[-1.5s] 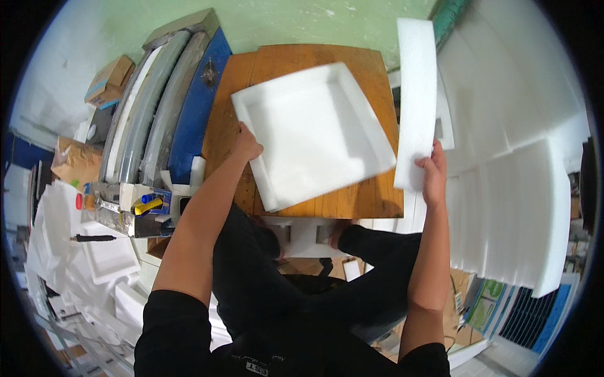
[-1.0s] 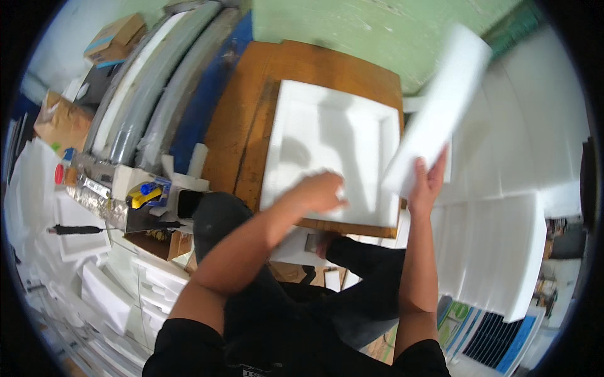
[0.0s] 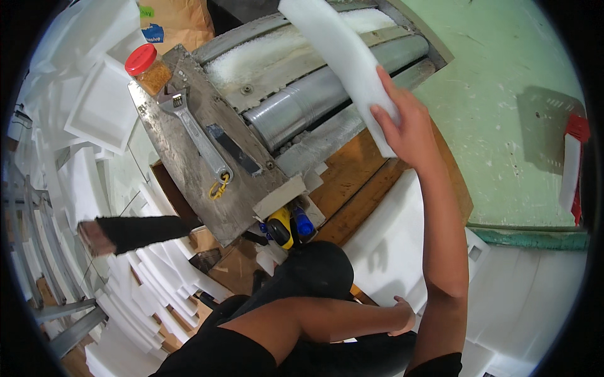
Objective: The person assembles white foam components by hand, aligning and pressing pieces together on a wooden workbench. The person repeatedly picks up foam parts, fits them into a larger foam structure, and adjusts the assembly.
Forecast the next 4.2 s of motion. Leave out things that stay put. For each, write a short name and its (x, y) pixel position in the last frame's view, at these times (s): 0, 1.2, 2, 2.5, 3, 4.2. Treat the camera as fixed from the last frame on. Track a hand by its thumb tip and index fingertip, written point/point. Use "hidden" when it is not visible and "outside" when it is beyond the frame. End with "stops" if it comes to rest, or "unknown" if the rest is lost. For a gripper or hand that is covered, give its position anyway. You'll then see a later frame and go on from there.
white foam strip: (347, 61) (367, 78) (465, 52) (449, 24) (417, 42) (496, 144)
left hand: (385, 333)/(396, 327) (391, 337)/(402, 326) (403, 329)/(419, 317) (411, 323)/(423, 310) (432, 277)/(435, 259) (414, 150)/(417, 136)
right hand: (378, 108)/(380, 68) (405, 131)/(403, 93) (414, 70)/(426, 67) (383, 46)/(405, 47) (402, 43)/(391, 42) (463, 140)/(464, 129)

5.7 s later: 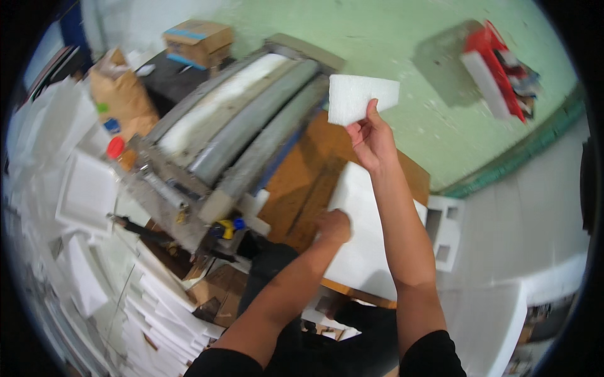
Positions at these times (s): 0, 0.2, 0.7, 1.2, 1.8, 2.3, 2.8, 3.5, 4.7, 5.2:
white foam tray: (370, 231) (375, 235) (388, 236) (385, 241) (382, 247) (382, 250) (384, 257) (385, 243) (396, 247) (391, 249)
white foam strip: (361, 97) (425, 158) (393, 248) (361, 266) (355, 263) (357, 263) (360, 264) (358, 254) (363, 263) (362, 261)
left hand: (345, 229)/(338, 218) (328, 236)/(325, 228) (341, 215)/(336, 206) (332, 221)/(326, 220) (336, 222)/(326, 223) (346, 230)/(331, 219) (346, 234)/(329, 215) (339, 231)/(326, 214) (379, 279)/(392, 283) (377, 275)/(388, 279)
right hand: (377, 101)/(357, 102) (442, 163)/(422, 157) (397, 278)/(401, 269) (381, 294)/(382, 277) (379, 291)/(378, 274) (379, 286)/(376, 270) (380, 281)/(377, 265) (379, 277)/(374, 261) (400, 282)/(401, 277) (400, 285)/(401, 277)

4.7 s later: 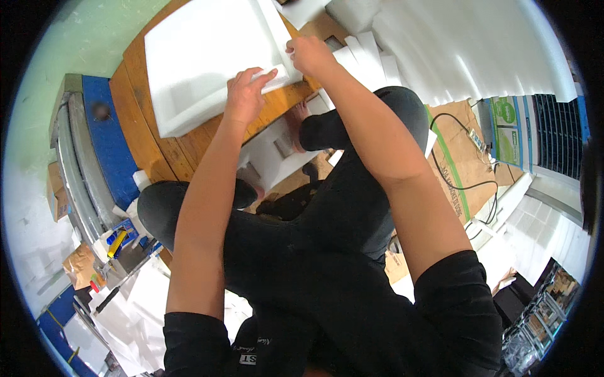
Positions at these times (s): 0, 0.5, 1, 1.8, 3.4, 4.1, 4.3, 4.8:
white foam tray: (217, 55) (219, 61) (219, 63) (220, 82) (221, 59) (233, 57) (237, 53) (207, 62)
white foam strip: (222, 102) (220, 101) (220, 100) (230, 91) (226, 94) (236, 93) (240, 92) (214, 97)
left hand: (259, 86)/(275, 72) (256, 85)/(274, 72) (257, 83)/(274, 70) (251, 82)/(258, 56) (214, 88)/(194, 78) (217, 87)/(194, 78) (218, 87)/(196, 78) (174, 96)/(147, 110)
right hand: (294, 56)/(291, 51) (296, 58)/(289, 52) (296, 58)/(286, 51) (293, 48)/(289, 43) (243, 71)/(247, 58) unknown

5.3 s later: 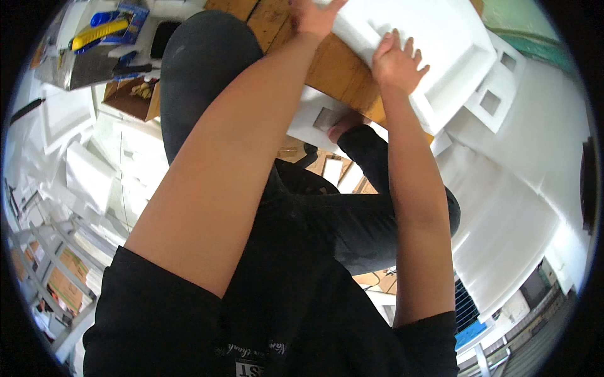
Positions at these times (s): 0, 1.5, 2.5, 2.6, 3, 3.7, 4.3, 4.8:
white foam tray: (420, 42) (415, 20) (414, 29) (415, 32) (417, 25) (418, 21) (426, 24) (434, 12)
white foam strip: (368, 47) (373, 56) (375, 57) (379, 58) (378, 52) (377, 45) (381, 62) (367, 36)
left hand: outside (342, 6)/outside (356, 7)/outside (359, 6)/outside (358, 7)/outside (359, 8)/outside (344, 12)/outside outside
right hand: (386, 38)/(399, 31) (436, 106)/(443, 117) (410, 60)/(429, 55) (408, 56)/(423, 51) (389, 43)/(411, 35) (360, 50)/(381, 40) (417, 100)/(433, 109) (389, 81)/(392, 98)

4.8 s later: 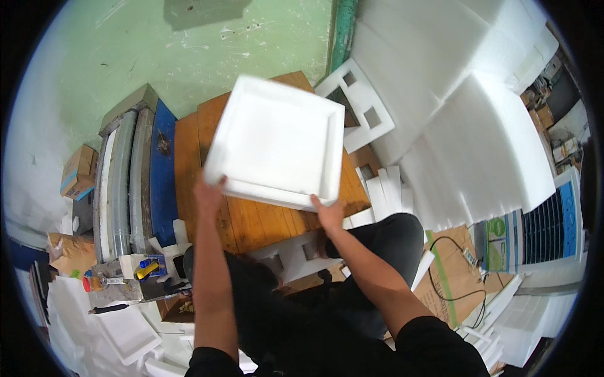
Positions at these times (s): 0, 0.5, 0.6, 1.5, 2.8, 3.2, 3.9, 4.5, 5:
white foam tray: (278, 141) (252, 162) (250, 165) (253, 181) (253, 180) (267, 155) (285, 166) (274, 143) (271, 144)
white foam strip: (269, 194) (255, 210) (258, 207) (251, 215) (248, 218) (279, 192) (289, 182) (278, 182) (268, 189)
left hand: (221, 180)/(206, 170) (191, 186)/(173, 160) (194, 192)/(176, 167) (188, 196)/(180, 177) (189, 186)/(180, 168) (229, 203)/(207, 200) (235, 191)/(223, 196) (172, 144)/(177, 155) (192, 110)/(187, 117)
right hand: (306, 201)/(324, 203) (243, 171)/(251, 151) (285, 96)/(300, 67) (329, 85)/(339, 71) (387, 89)/(379, 70) (332, 169)/(343, 161) (337, 164)/(345, 163) (337, 160)/(347, 155) (382, 121)/(386, 113)

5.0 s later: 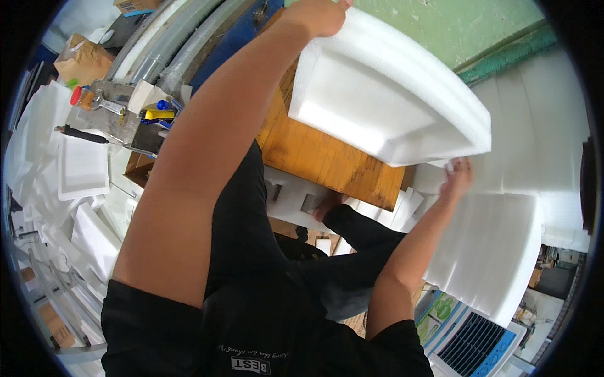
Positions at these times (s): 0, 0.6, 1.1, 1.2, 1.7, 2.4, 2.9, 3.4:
white foam tray: (382, 94) (381, 109) (387, 91) (389, 96) (387, 111) (446, 103) hidden hidden
left hand: (344, 4)/(325, 6) outside/(307, 3) (353, 0)/outside (362, 16)/outside (398, 57)/(380, 25) unknown
right hand: (460, 159)/(464, 155) (488, 92)/(481, 107) (495, 99)/(492, 107) (509, 115)/(508, 120) (351, 180)/(333, 171) (481, 265)/(487, 222) (492, 213)/(506, 152) (84, 298)/(50, 279)

